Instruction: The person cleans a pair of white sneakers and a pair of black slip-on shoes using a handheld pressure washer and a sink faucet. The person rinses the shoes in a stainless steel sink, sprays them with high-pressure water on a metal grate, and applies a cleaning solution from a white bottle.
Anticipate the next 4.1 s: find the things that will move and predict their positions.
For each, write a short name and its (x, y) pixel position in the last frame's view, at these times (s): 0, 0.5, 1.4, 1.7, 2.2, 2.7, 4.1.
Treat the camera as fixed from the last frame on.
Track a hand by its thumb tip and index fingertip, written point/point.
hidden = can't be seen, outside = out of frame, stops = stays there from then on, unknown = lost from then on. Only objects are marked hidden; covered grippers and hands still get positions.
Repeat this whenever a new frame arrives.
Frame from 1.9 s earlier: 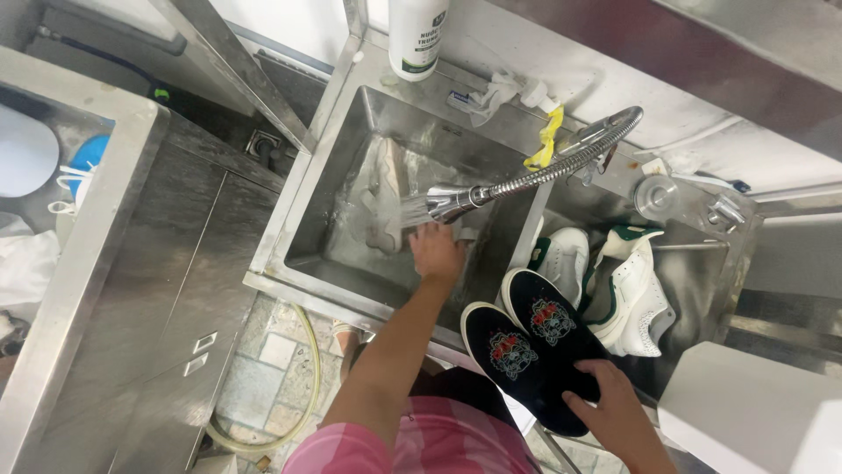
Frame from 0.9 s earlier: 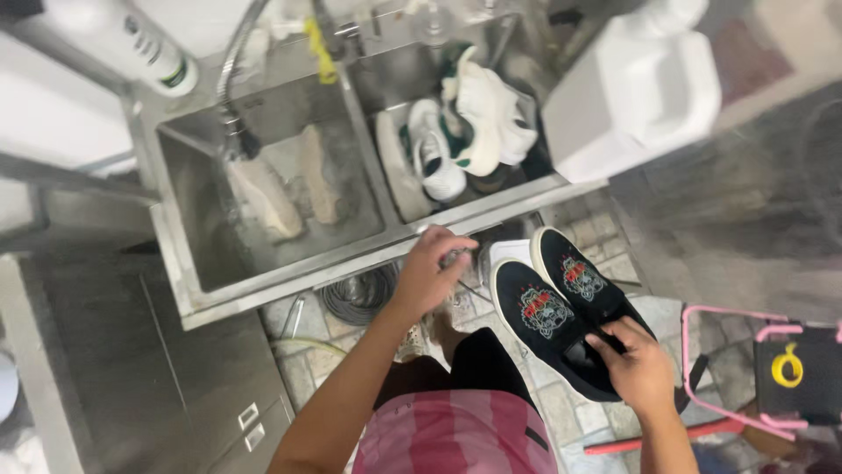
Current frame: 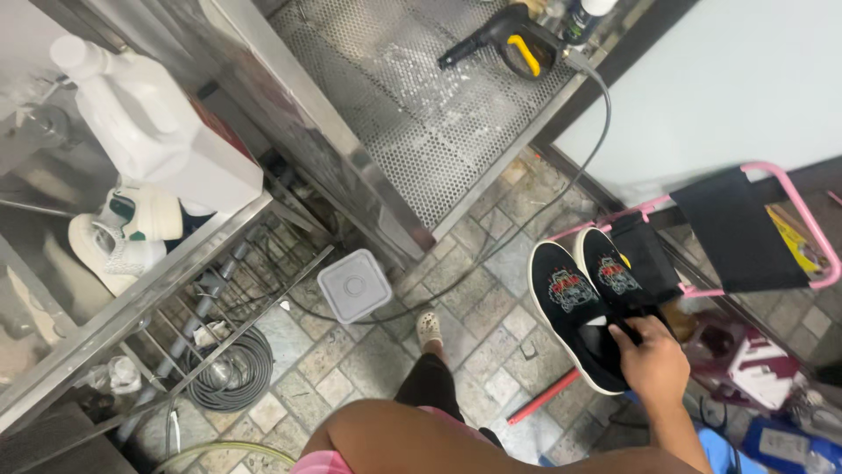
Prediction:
black slip-on shoe with tiger embroidery: (576, 313) (432, 204) (430, 196) (450, 185) stops
black slip-on shoe with tiger embroidery: (618, 286) (476, 184) (436, 201) (423, 202) (409, 187) (390, 170) (401, 167)
black pressure washer gun with yellow trigger: (510, 33) (510, 33) (522, 109) (518, 111) (600, 80) (620, 97) (613, 57)
left hand: outside/(745, 466) (561, 269)/(546, 246) (413, 262)/(395, 260) (470, 203)/(448, 206) (439, 200)/(420, 194) (408, 181)/(397, 183) (421, 191)/(405, 185)
right hand: (615, 328)/(628, 324) (486, 215)/(491, 207) (534, 164)/(536, 125) (530, 151)/(526, 126) (586, 170)/(567, 174) (601, 192)/(597, 207) (570, 178)/(562, 199)

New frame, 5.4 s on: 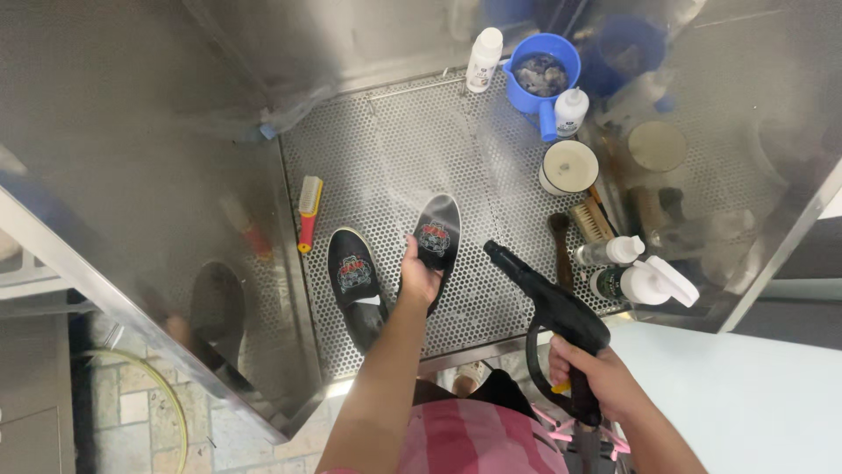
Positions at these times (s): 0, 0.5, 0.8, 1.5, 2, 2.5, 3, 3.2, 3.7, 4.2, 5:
black slip-on shoe with tiger embroidery: (434, 248) (435, 249) (422, 250) (399, 251) (402, 250) (421, 214) (422, 209) (427, 212) (419, 192) (388, 172) (395, 172)
black pressure washer gun with yellow trigger: (560, 311) (544, 316) (526, 315) (523, 308) (559, 330) (572, 317) (554, 308) (567, 303) (577, 313) (543, 343) (540, 314)
left hand: (408, 235)/(433, 228) (406, 239)/(434, 230) (391, 242)/(421, 232) (366, 246)/(391, 233) (421, 267)/(402, 256) (404, 223)/(404, 225) (401, 218)/(408, 219) (406, 220)/(411, 219) (409, 199)/(411, 196) (398, 195)/(411, 197) (412, 209)/(402, 194)
right hand: (555, 341)/(561, 357) (539, 337)/(547, 351) (520, 336)/(527, 349) (519, 329)/(519, 339) (557, 354)/(549, 360) (569, 350)/(569, 362) (549, 336)/(551, 347) (553, 330)/(553, 338) (567, 346)/(562, 347) (538, 377)/(542, 378) (537, 349)/(543, 354)

